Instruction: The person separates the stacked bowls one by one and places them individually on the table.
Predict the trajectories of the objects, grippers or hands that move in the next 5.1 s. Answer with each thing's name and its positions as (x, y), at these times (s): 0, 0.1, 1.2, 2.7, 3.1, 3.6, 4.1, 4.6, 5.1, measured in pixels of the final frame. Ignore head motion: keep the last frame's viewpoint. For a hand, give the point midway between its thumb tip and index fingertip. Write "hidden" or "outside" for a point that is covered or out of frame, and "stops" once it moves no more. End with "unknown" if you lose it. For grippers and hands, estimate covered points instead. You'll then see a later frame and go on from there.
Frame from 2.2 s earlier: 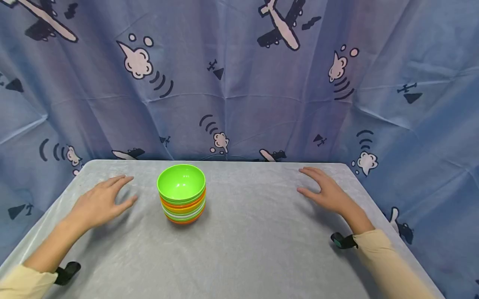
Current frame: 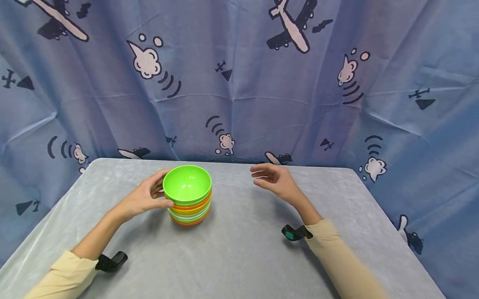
green plastic bowl: (187, 184) (187, 184) (187, 184) (186, 184) (187, 183) (188, 179) (194, 171) (207, 165) (224, 161)
right hand: (262, 175) (260, 175) (225, 178) (200, 179) (201, 178) (202, 176) (208, 170) (221, 162) (237, 160)

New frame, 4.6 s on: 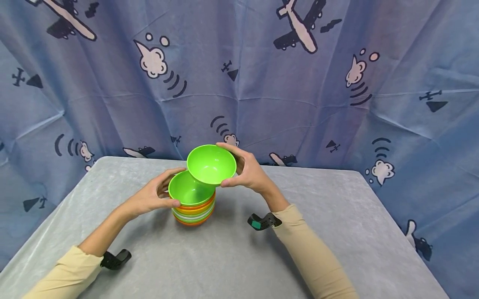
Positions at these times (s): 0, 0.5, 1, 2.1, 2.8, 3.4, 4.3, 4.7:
green plastic bowl: (212, 165) (229, 162) (238, 163) (241, 167) stops
right hand: (226, 163) (242, 161) (250, 162) (253, 166) (255, 169) (266, 164) (275, 164) (272, 166)

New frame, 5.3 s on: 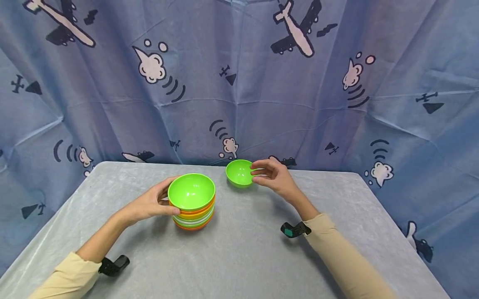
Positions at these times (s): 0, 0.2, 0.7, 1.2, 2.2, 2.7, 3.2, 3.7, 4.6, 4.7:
green plastic bowl: (192, 192) (192, 192) (192, 192) (192, 192) (192, 192) (192, 192) (192, 192) (192, 192) (197, 183) (199, 181)
right hand: (261, 173) (256, 175) (245, 175) (236, 177) (218, 185) (208, 186) (205, 188) (204, 188) (210, 180) (212, 178)

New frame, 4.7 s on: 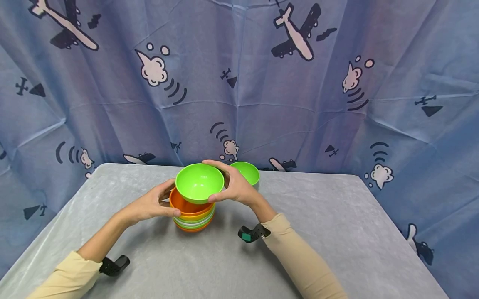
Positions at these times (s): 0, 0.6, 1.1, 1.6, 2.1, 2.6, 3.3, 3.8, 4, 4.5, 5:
green plastic bowl: (200, 183) (218, 175) (236, 174) (248, 174) (267, 171) (278, 171) (284, 174) (283, 178) stops
right hand: (213, 179) (231, 171) (247, 171) (259, 172) (277, 170) (289, 170) (296, 172) (294, 176) (294, 177) (295, 178) (302, 175)

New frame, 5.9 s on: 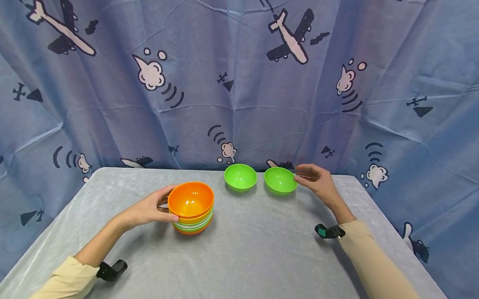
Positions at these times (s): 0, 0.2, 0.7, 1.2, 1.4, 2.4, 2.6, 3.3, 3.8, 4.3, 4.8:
right hand: (304, 173) (301, 175) (295, 176) (281, 178) (273, 178) (243, 183) (237, 184) (218, 190) (209, 194) (204, 195) (204, 195)

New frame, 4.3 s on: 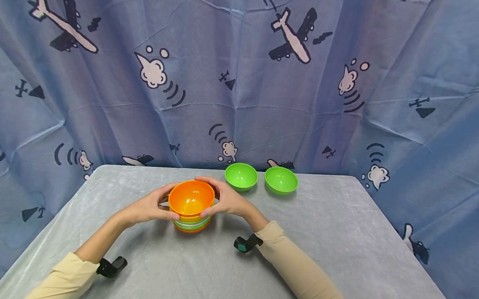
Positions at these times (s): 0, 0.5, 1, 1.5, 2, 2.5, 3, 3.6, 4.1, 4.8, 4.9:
orange plastic bowl: (192, 199) (192, 198) (197, 190) (208, 180) (225, 177) (236, 179) (254, 178) (273, 177) (285, 180) (306, 177) (308, 177)
right hand: (205, 194) (205, 194) (210, 185) (222, 177) (237, 174) (248, 176) (265, 176) (285, 176) (297, 178) (317, 175) (319, 174)

